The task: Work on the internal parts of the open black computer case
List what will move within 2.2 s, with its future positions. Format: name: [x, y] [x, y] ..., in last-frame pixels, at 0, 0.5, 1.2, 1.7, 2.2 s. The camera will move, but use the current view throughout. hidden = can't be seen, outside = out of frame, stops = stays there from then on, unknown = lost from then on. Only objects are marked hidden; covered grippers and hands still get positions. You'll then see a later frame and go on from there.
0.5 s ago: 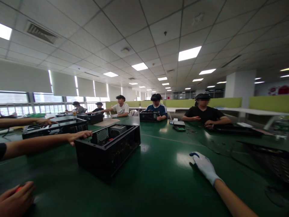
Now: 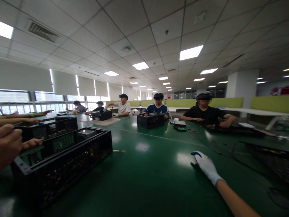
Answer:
open black computer case: [151, 121] [151, 121] [159, 158] outside outside

